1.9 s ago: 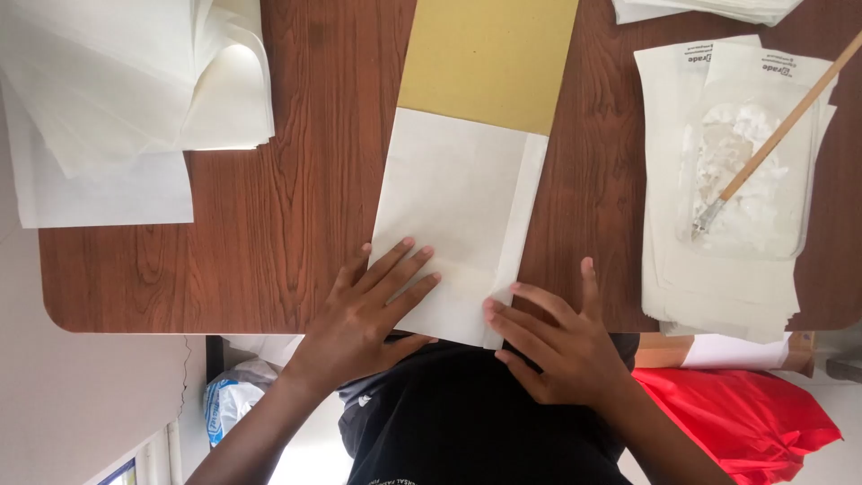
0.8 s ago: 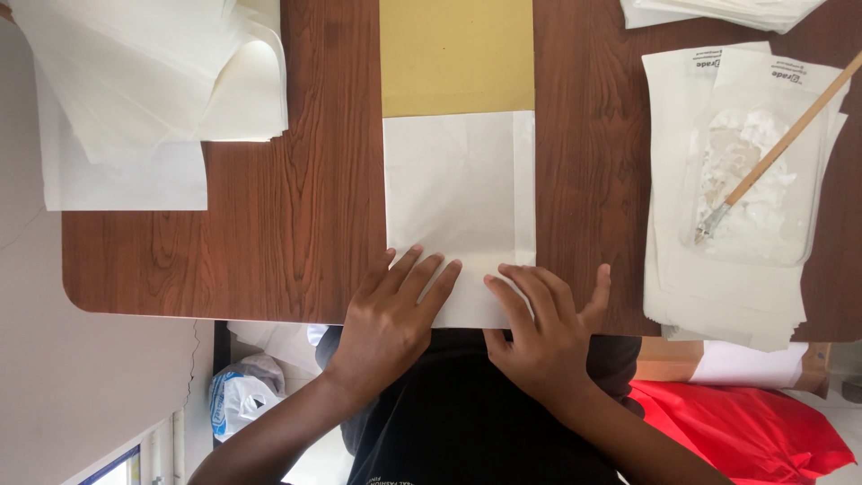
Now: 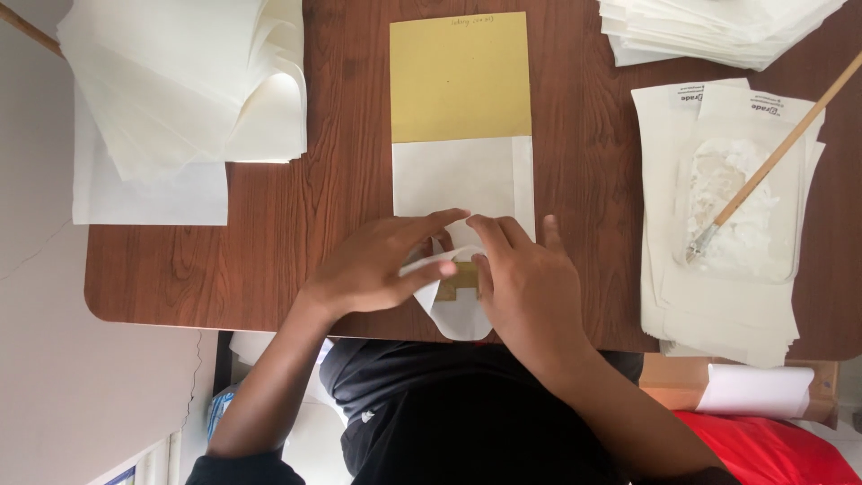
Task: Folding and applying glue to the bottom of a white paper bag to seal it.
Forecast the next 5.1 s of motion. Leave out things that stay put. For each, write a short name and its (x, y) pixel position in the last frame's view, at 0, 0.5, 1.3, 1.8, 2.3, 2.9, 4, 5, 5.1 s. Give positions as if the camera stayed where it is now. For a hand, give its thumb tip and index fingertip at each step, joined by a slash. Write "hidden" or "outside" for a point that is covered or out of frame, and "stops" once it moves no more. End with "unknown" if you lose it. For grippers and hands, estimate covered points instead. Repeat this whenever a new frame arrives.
white paper bag: (462, 232) (454, 224) (463, 211) (462, 210) (465, 211) (465, 207) (463, 201) (460, 193) (460, 194)
yellow cardboard template: (461, 78) (424, 73) (430, 56) (445, 45) (453, 40) (458, 25) stops
left hand: (458, 267)/(463, 216) (447, 237)/(461, 201) (471, 207)/(476, 207) (463, 204)/(461, 211) (457, 192)/(445, 199) (440, 216)/(451, 196) (474, 325)/(449, 205) (493, 210)/(493, 202) (489, 206)/(493, 202)
right hand: (486, 260)/(478, 227) (474, 235)/(475, 200) (497, 219)/(492, 204) (495, 212)/(499, 221) (488, 206)/(498, 217) (488, 199)/(501, 203) (512, 257)/(493, 228) (507, 215)/(508, 223) (510, 215)/(510, 225)

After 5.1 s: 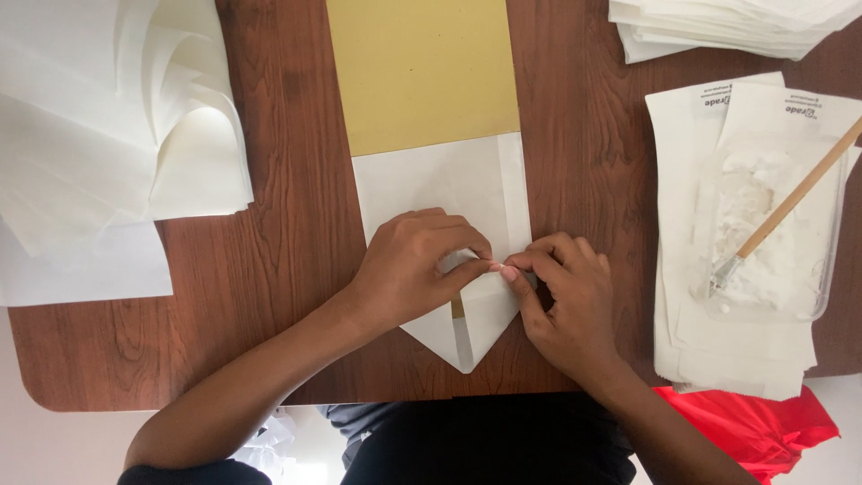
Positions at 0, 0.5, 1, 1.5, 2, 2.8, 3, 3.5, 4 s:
left hand: (483, 263)/(488, 259) (489, 254)/(499, 233) (487, 260)/(503, 249) (497, 276)/(515, 243) (438, 214)/(461, 186) (443, 238)/(445, 239) (451, 231)/(455, 228) (448, 223)/(445, 230) (449, 245)/(446, 223)
right hand: (506, 264)/(507, 272) (509, 262)/(505, 268) (508, 269)/(508, 289) (517, 272)/(515, 279) (477, 263)/(480, 263) (480, 236)/(478, 239) (478, 231)/(479, 238) (480, 231)/(477, 233) (486, 269)/(486, 245)

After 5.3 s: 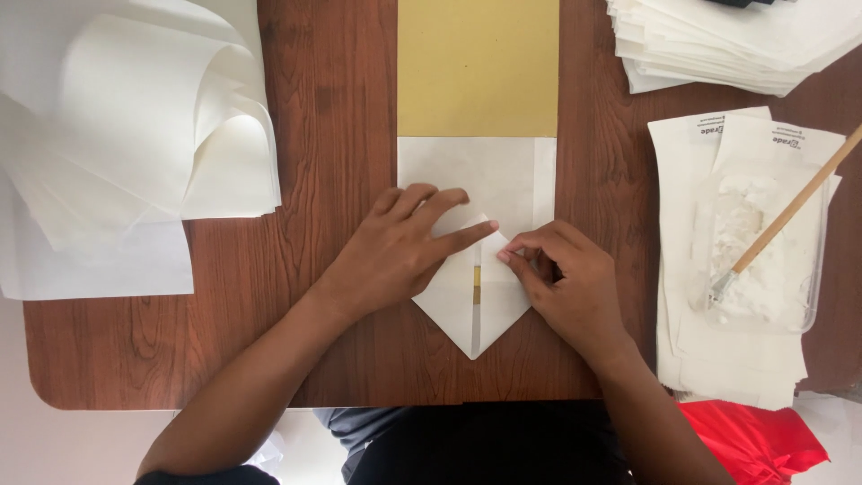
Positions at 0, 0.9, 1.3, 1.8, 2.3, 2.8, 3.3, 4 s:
white paper bag: (475, 237) (474, 246) (466, 244) (471, 248) (470, 248) (457, 235) (456, 229) (478, 252)
wooden-handled glue brush: (789, 212) (789, 212) (789, 212) (789, 212) (789, 212) (789, 212) (789, 212) (795, 191)
left hand: (444, 244)/(484, 228) (476, 247)/(495, 216) (499, 248)/(507, 244) (479, 219)/(484, 197) (467, 225)/(470, 218) (445, 219)/(459, 206) (443, 256)/(456, 210) (464, 295)/(477, 225)
right hand: (509, 251)/(509, 248) (526, 266)/(519, 256) (517, 268)/(513, 271) (518, 264)/(516, 273) (510, 252)/(509, 265) (484, 229)/(496, 249) (491, 229)/(505, 234) (801, 168)/(806, 202)

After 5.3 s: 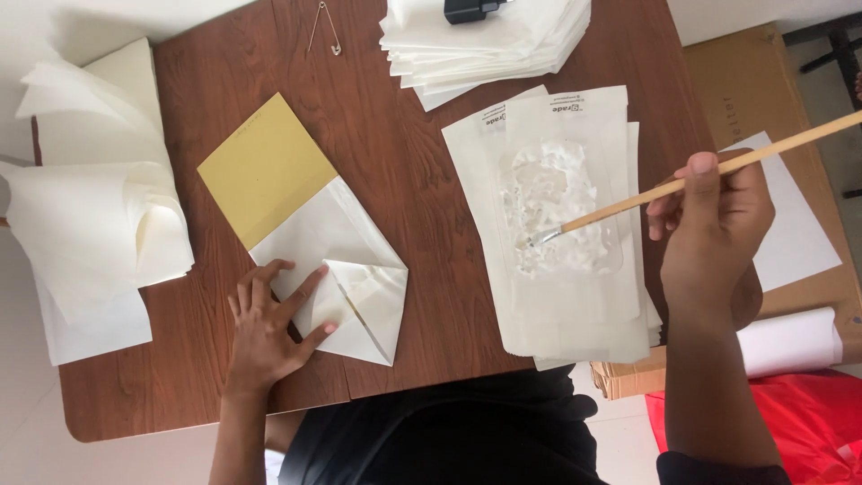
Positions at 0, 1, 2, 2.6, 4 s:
white paper bag: (339, 272) (302, 275) stops
wooden-handled glue brush: (700, 176) (382, 322) (380, 318) (393, 307) (410, 291)
left hand: (337, 323)/(324, 270) (295, 327)/(298, 261) (297, 333)/(301, 264) (297, 331)/(304, 264) (294, 326)/(308, 257)
right hand: (704, 153)/(681, 176) (396, 334)/(406, 323) (394, 322)/(406, 319) (411, 310)/(419, 309) (421, 295)/(439, 287)

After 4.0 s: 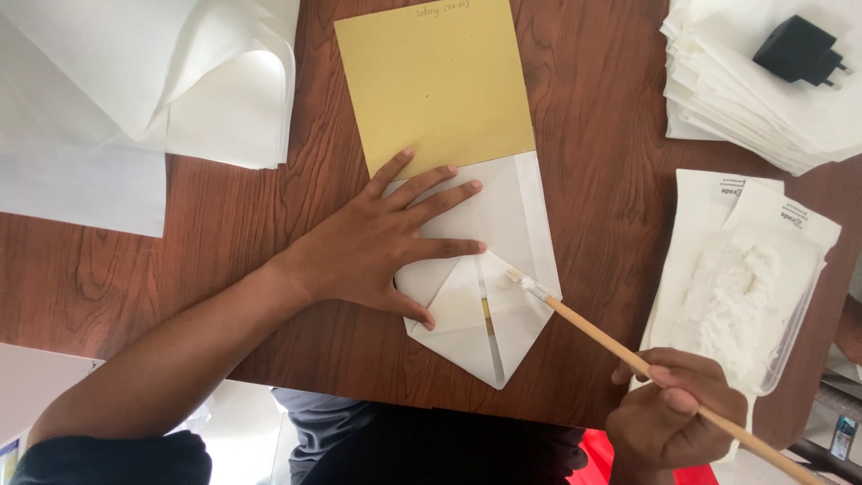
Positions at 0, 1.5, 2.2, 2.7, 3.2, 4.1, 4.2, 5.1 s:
white paper bag: (471, 264) (473, 266) (473, 266) (476, 265) (481, 264) (482, 276) (484, 277) (473, 235)
wooden-handled glue brush: (664, 380) (652, 395) (651, 389) (681, 394) (816, 364) (819, 262) (803, 272) (803, 272)
left hand: (438, 327)/(485, 249) (439, 327)/(488, 246) (439, 329)/(488, 246) (441, 329)/(489, 245) (442, 313)/(485, 235) (456, 305)/(450, 286) (455, 307)/(451, 285) (435, 248)/(447, 231)
right hand: (690, 397)/(671, 375) (641, 385)/(618, 362) (647, 383)/(628, 365) (682, 390)/(659, 366) outside (822, 246)/(837, 300) (821, 275)/(829, 302) (510, 266)/(509, 246)

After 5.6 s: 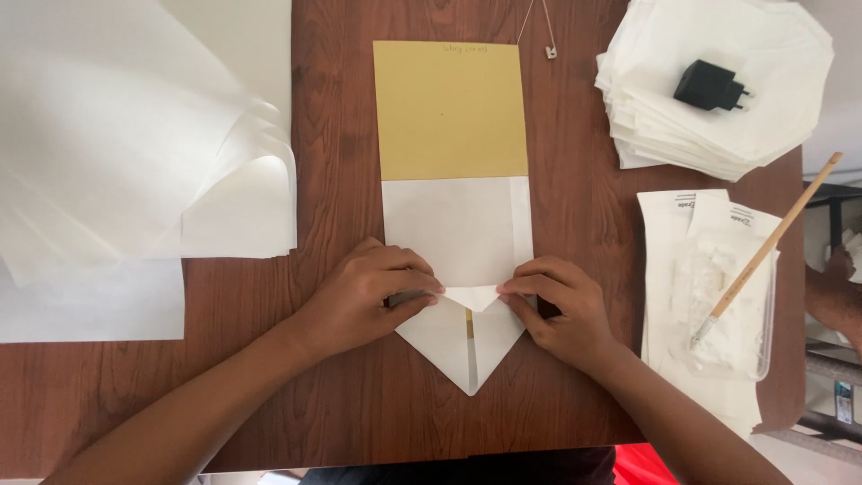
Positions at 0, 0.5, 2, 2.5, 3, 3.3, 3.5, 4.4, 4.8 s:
left hand: (433, 298)/(440, 293) (436, 296)/(439, 297) (435, 319)/(425, 302) (437, 320)/(427, 302) (440, 322)/(445, 315) (444, 322)/(436, 312) (442, 321)/(433, 307) (442, 316)/(434, 291) (441, 298)/(430, 295)
right hand: (506, 289)/(501, 286) (491, 309)/(482, 316) (480, 323)/(483, 334) (495, 338)/(480, 341) (535, 294)/(510, 303) (532, 292)/(513, 308) (536, 291)/(517, 306) (523, 291)/(519, 284) (501, 300)/(502, 295)

